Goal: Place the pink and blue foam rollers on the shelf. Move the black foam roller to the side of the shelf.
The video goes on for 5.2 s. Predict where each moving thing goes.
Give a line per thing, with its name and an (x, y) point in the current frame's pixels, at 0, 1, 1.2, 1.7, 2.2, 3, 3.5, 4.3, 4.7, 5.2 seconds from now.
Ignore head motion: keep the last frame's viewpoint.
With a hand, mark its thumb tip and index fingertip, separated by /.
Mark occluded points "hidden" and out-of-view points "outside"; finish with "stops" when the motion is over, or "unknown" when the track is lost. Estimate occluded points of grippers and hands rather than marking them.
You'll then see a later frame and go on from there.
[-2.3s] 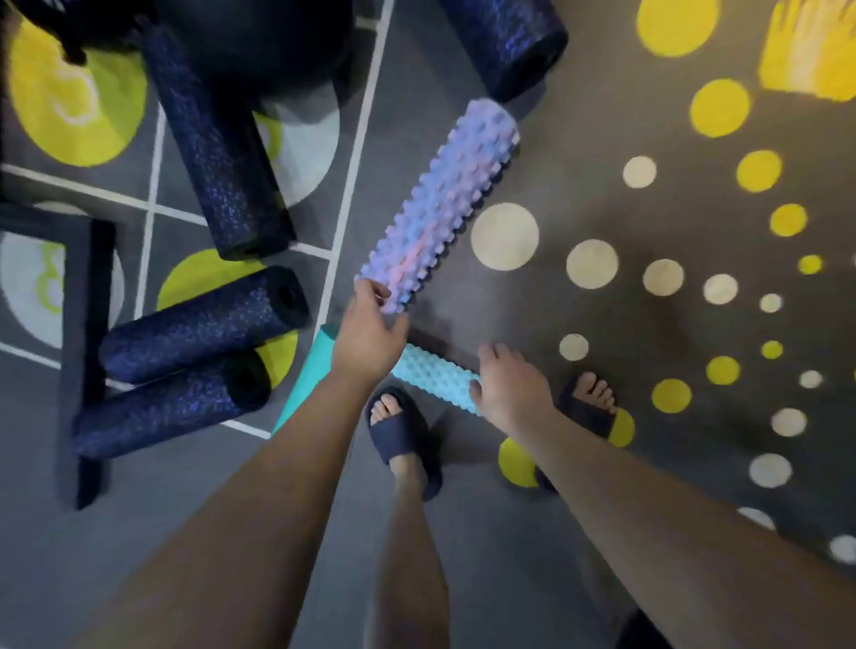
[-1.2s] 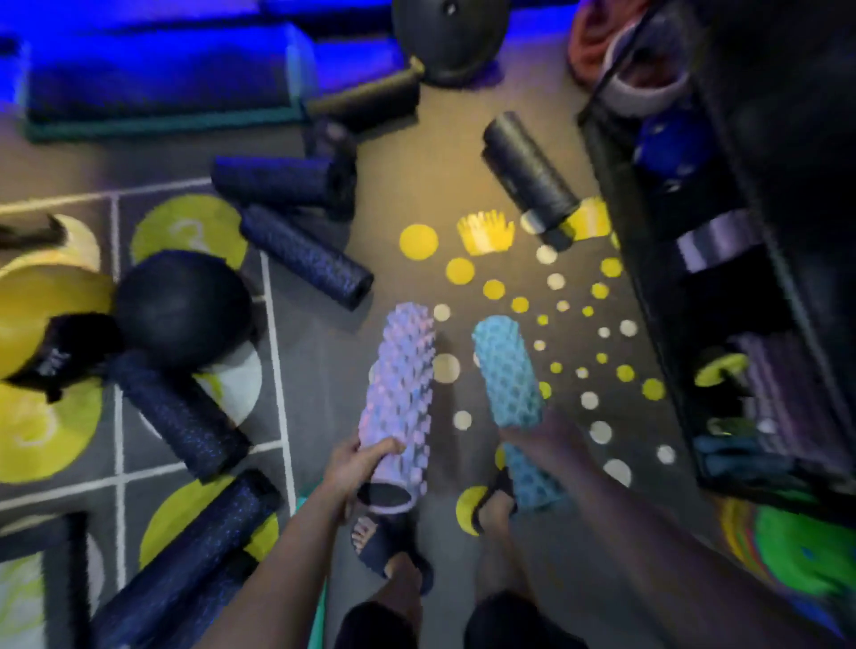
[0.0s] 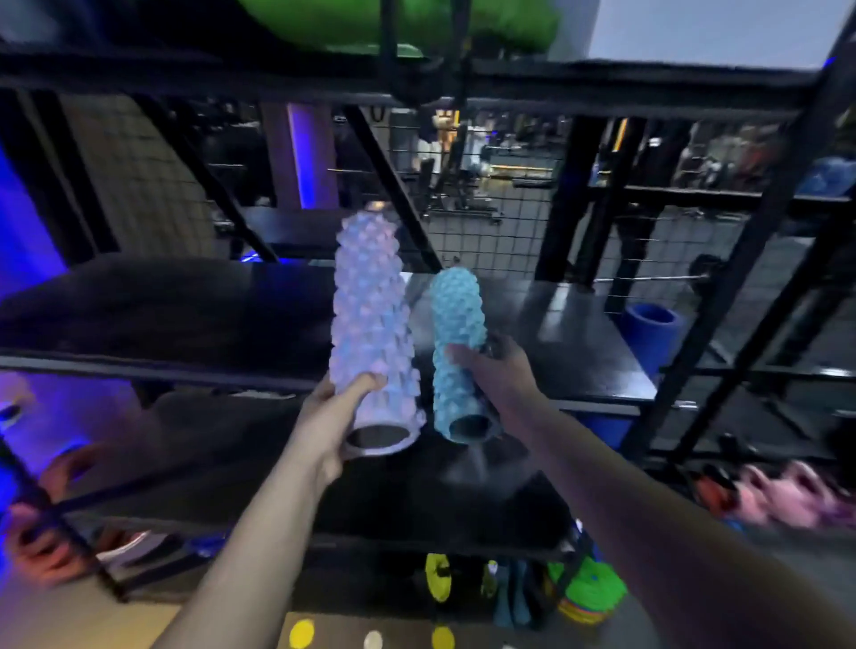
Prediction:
pink and lavender knobbed foam roller: (373, 332) (534, 318) (530, 319) (358, 289) outside outside stops
light blue textured foam roller: (460, 353) (585, 338) (581, 338) (467, 304) outside outside outside stops
left hand: (386, 379)/(380, 373) (571, 327)/(523, 321) (568, 324)/(521, 322) (436, 366)/(417, 358) outside outside outside outside outside outside
right hand: (444, 349)/(466, 343) (574, 332)/(593, 324) (574, 334)/(589, 321) (500, 342)/(501, 311) outside outside outside outside outside outside

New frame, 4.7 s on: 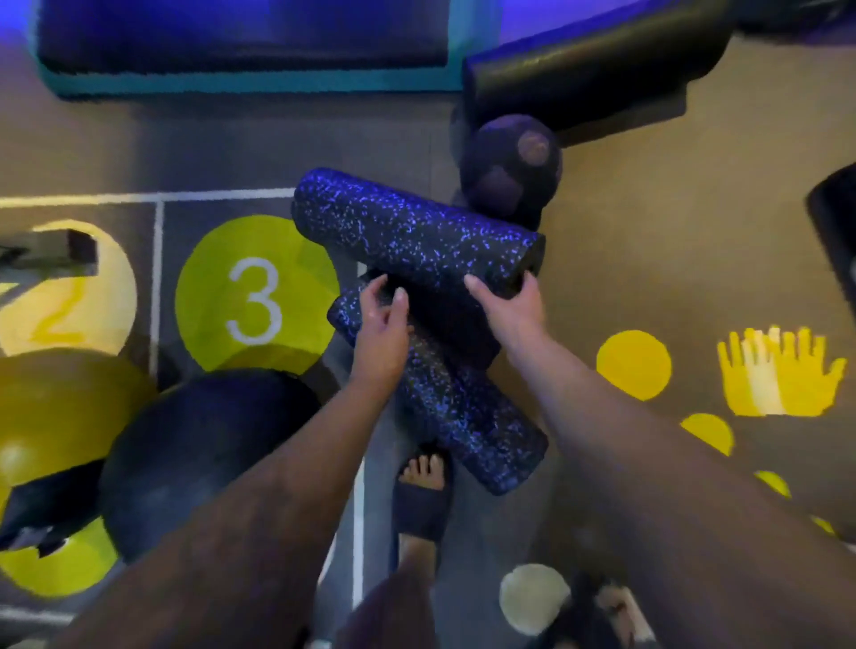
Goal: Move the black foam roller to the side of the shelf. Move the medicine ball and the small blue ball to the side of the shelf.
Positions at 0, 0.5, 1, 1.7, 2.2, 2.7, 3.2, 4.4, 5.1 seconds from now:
black foam roller with blue speckles: (417, 237) (545, 201) outside outside stops
black foam roller with blue speckles: (439, 385) (439, 385) (439, 385) (439, 385) (454, 365) (632, 317) outside (783, 383) (783, 383)
black and purple medicine ball: (511, 166) (511, 166) (511, 166) (511, 166) (511, 166) (511, 166) (511, 166) (511, 166) (496, 192)
left hand: (403, 286)/(392, 275) (600, 207)/(530, 221) outside (720, 429)/(720, 426) (474, 357)/(427, 351) (713, 340)/(638, 309) outside/(855, 509) (661, 341)/(694, 290) (551, 212)/(559, 185)
right hand: (464, 276)/(504, 274) (658, 343)/(662, 328) outside (703, 485)/(695, 481) (503, 465)/(541, 394) (735, 540)/(810, 506) outside (771, 415)/(793, 390) (598, 226)/(603, 216)

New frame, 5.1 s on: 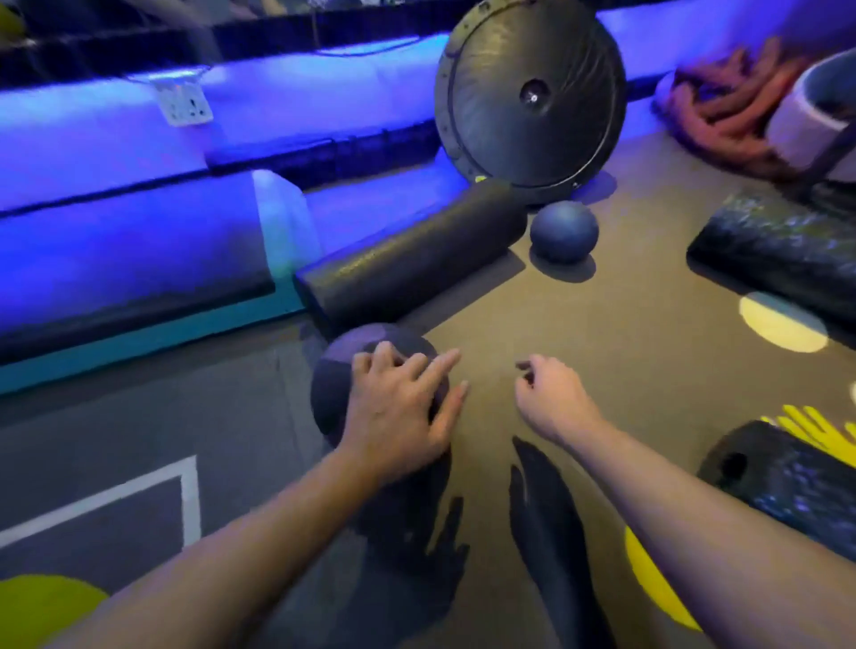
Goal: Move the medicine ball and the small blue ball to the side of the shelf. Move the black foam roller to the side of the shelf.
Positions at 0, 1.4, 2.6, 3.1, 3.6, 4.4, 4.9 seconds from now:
black and purple medicine ball: (374, 385) (673, 322) (811, 362) outside stops
small blue ball: (563, 231) (573, 239) (620, 305) (729, 295) stops
smooth black foam roller: (412, 261) (412, 261) (412, 261) (412, 261) (432, 257) (555, 315) outside
left hand: (461, 380)/(452, 346) (617, 216)/(619, 178) (713, 354)/(691, 305) (497, 302)/(481, 267) (394, 267)/(359, 270) (570, 257)/(563, 306) outside
right hand: (523, 380)/(520, 368) (686, 273)/(674, 265) outside (653, 289)/(638, 274) (485, 350)/(479, 338) (577, 276)/(640, 285) outside

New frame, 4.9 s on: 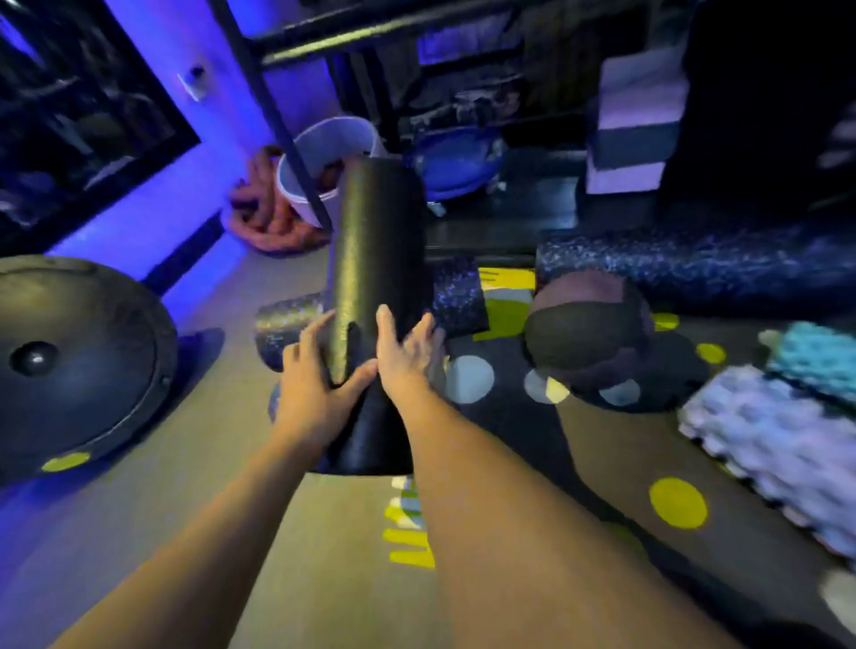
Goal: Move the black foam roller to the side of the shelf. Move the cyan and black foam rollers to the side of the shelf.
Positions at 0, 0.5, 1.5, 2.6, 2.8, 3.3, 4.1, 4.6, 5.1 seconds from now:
smooth black foam roller: (374, 308) (446, 284) hidden hidden hidden hidden hidden hidden hidden
left hand: (375, 366)/(338, 321) (428, 318)/(437, 296) outside unknown
right hand: (385, 308)/(429, 315) (495, 302)/(500, 313) unknown

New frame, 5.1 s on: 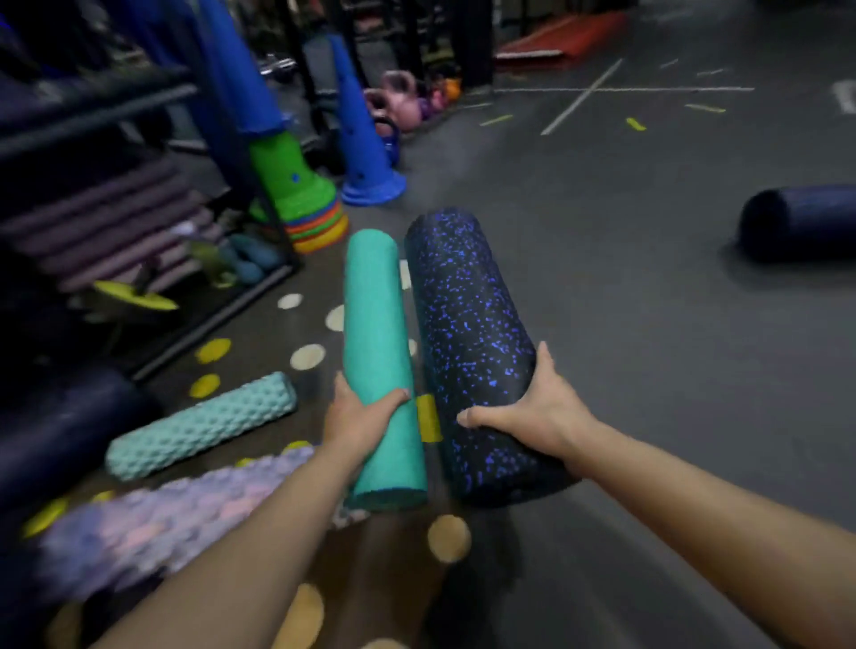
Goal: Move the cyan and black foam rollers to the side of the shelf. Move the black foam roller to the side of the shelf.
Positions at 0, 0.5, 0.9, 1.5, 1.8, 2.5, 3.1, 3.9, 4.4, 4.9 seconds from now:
smooth cyan foam roller: (381, 368) (181, 396) (278, 353) stops
black foam roller with blue speckles: (479, 355) (298, 330) (355, 359) (382, 341) (376, 312) stops
black foam roller with blue speckles: (802, 223) (802, 223) (802, 223) (802, 223) (802, 223) (802, 223) (802, 223) (802, 223) (635, 20) outside
left hand: (413, 383)/(371, 373) (179, 383)/(113, 403) (349, 331)/(349, 314) (465, 342)/(452, 340) (547, 134)/(516, 141) outside outside outside (614, 24)/(598, 43) outside
right hand: (454, 423)/(543, 339) (305, 403)/(316, 295) (445, 417)/(443, 371) (595, 385)/(586, 358) (685, 110)/(650, 101) outside outside outside (663, 20)/(679, 20) outside

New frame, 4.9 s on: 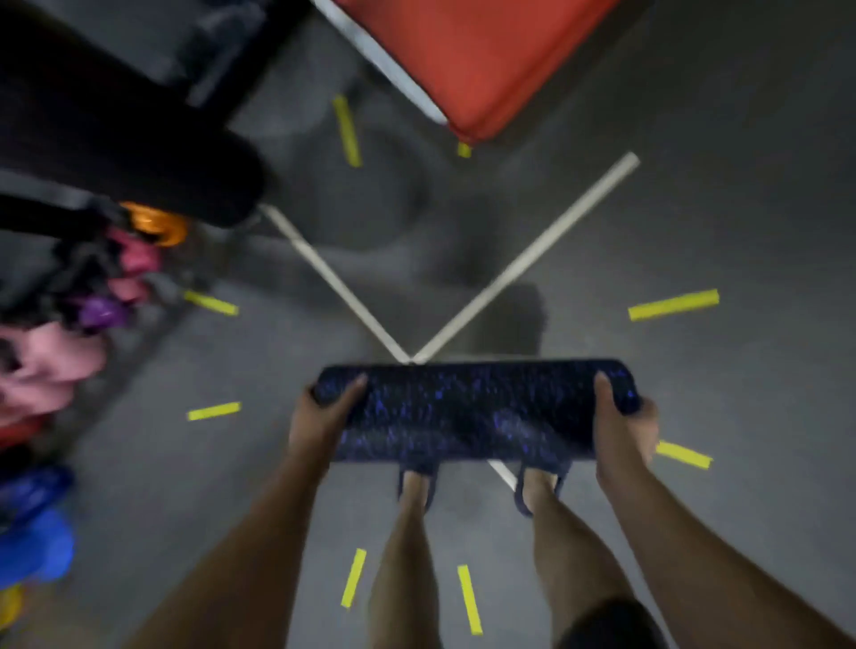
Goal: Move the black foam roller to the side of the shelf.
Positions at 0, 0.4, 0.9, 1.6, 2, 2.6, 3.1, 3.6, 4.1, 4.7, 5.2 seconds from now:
black foam roller with blue speckles: (475, 409) outside outside outside outside outside outside outside outside outside hidden
left hand: (365, 381)/(355, 397) outside unknown
right hand: (602, 375)/(611, 401) outside/(250, 392) outside outside outside outside outside outside outside outside outside

